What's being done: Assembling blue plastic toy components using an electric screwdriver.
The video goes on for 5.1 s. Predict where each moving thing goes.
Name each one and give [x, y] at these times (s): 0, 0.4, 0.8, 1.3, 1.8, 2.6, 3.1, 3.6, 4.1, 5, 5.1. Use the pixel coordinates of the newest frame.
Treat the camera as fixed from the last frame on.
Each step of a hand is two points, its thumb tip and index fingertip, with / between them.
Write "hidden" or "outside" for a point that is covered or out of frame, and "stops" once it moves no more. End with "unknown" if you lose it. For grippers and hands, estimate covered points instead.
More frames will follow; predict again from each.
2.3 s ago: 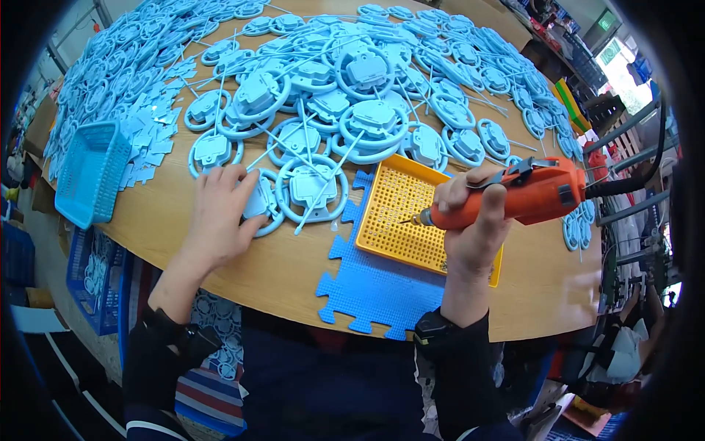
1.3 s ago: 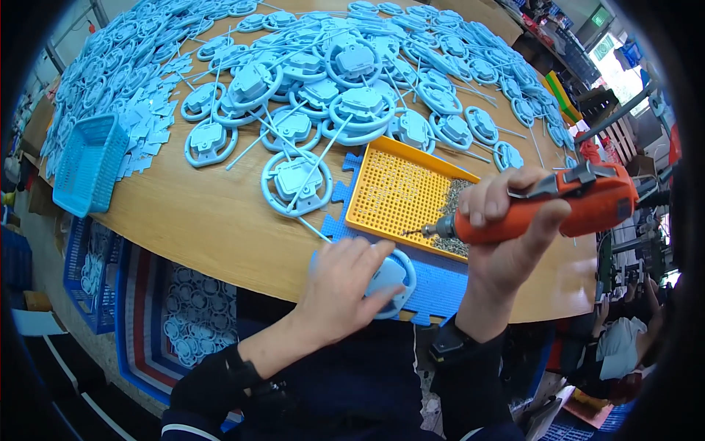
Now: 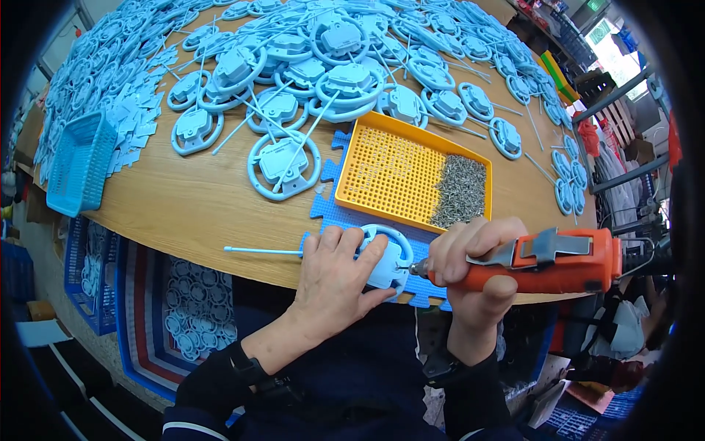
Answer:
orange electric screwdriver: [529, 262] [524, 256] [542, 258] [537, 233] [552, 208] [560, 233] [571, 241] [587, 254] [594, 259] [553, 268] [550, 267]
blue toy steering wheel with stick: [377, 261] [378, 263] [378, 261] [371, 273] [376, 264] [370, 269] [386, 275] [379, 268] [381, 269] [379, 261] [379, 262]
left hand: [384, 293]/[383, 243] [387, 291]/[383, 238] [398, 285]/[387, 236] [407, 255]/[402, 248] [416, 226]/[407, 219] [416, 236]/[404, 231] [412, 251]/[410, 242] [399, 246]/[395, 240] [411, 245]/[407, 241] [391, 285]/[392, 241] [386, 289]/[386, 237]
right hand: [502, 293]/[479, 239] [490, 280]/[466, 243] [546, 286]/[499, 232] [552, 232]/[516, 206] [559, 195]/[527, 178] [591, 247]/[553, 193] [587, 251]/[550, 206] [598, 280]/[550, 224] [610, 284]/[567, 229] [554, 301]/[506, 245] [545, 299]/[498, 243]

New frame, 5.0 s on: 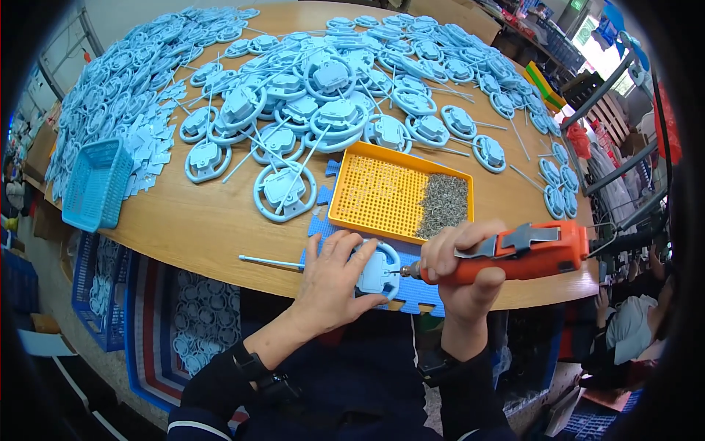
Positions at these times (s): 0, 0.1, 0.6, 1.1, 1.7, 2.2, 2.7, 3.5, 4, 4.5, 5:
orange electric screwdriver: [509, 255] [506, 254] [491, 248] [526, 199] [508, 172] [527, 240] [523, 247] [464, 222] [475, 226] [478, 233] [541, 263]
blue toy steering wheel with stick: [369, 270] [370, 272] [371, 272] [256, 319] hidden hidden hidden hidden hidden hidden hidden
blue toy steering wheel with stick: [338, 116] [338, 116] [338, 116] [338, 116] [338, 116] [338, 116] [338, 116] [329, 121] [334, 123] [375, 276] [379, 269]
left hand: [382, 292]/[378, 252] [378, 297]/[374, 249] [380, 296]/[376, 250] [264, 345]/[252, 294] [349, 280]/[351, 263] [370, 275]/[370, 269] [365, 279]/[367, 275] [320, 139]/[308, 109] [314, 132]/[313, 105] [354, 279]/[368, 238] [369, 283]/[369, 239]
right hand: [510, 282]/[466, 241] [500, 280]/[459, 240] [457, 273]/[438, 239] [520, 202]/[486, 183] [523, 172]/[481, 156] [569, 264]/[500, 215] [567, 275]/[497, 229] [421, 245]/[431, 212] [455, 254]/[448, 211] [454, 260]/[456, 218] [478, 280]/[484, 240]

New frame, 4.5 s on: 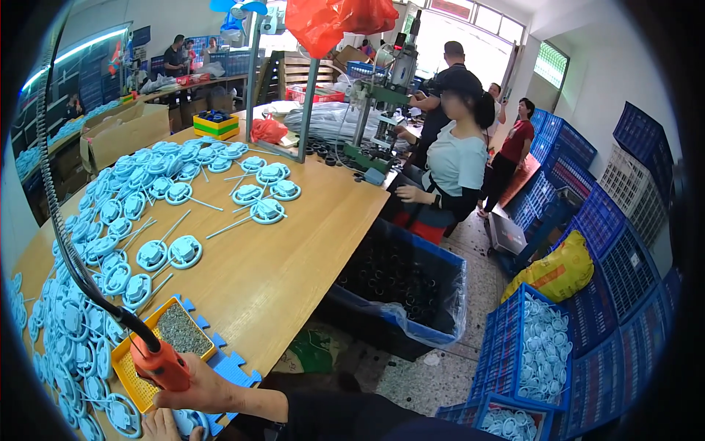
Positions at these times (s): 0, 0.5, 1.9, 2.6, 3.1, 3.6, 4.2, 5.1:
orange electric screwdriver: [160, 365] [187, 347] [133, 377] [157, 377] [153, 399] [143, 408] [147, 410] [140, 380]
blue toy steering wheel with stick: [187, 422] [186, 415] [168, 425] hidden hidden hidden hidden [178, 420]
left hand: [196, 429]/[169, 403] [205, 422]/[170, 403] [199, 423]/[168, 408] [198, 440]/[194, 438] [201, 440]/[197, 438] [203, 439]/[198, 434] outside/[195, 437] [201, 421]/[180, 411]
right hand: [157, 399]/[145, 371] [171, 398]/[165, 365] [134, 392]/[133, 376] [145, 411]/[144, 394] [154, 434]/[147, 414] [148, 440]/[139, 420] outside/[139, 411] [135, 401]/[140, 387]

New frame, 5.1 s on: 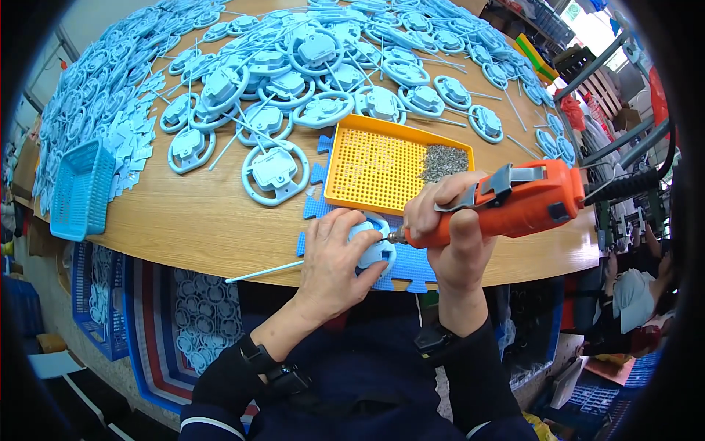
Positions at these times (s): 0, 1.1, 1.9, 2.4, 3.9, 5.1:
orange electric screwdriver: [498, 206] [504, 197] [587, 264] [503, 213] [503, 215] [538, 206]
blue toy steering wheel with stick: [363, 243] [364, 250] [380, 245] hidden [366, 249] [299, 270]
left hand: [380, 264]/[377, 237] [379, 253]/[377, 243] [370, 270]/[380, 274] [330, 267]/[342, 252] [385, 256]/[380, 242] [314, 289]/[306, 253]
right hand: [463, 216]/[442, 197] [497, 217]/[451, 192] [588, 295]/[509, 256] [474, 250]/[473, 213] [466, 226]/[443, 202] [529, 216]/[500, 185]

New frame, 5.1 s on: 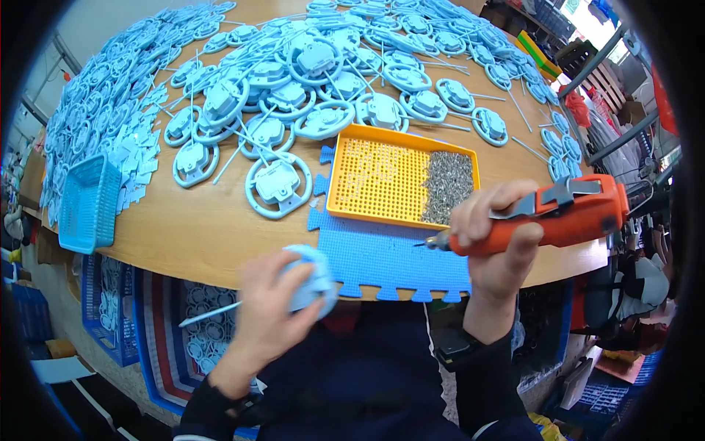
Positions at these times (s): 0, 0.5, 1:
orange electric screwdriver: [538, 218] [497, 140] [476, 130]
blue toy steering wheel with stick: [278, 184] [277, 185] [316, 254]
left hand: [317, 300]/[309, 266] [279, 205]/[269, 167] [328, 275]/[304, 235]
right hand: [527, 231]/[499, 196] [482, 133]/[465, 130] [457, 124]/[444, 125]

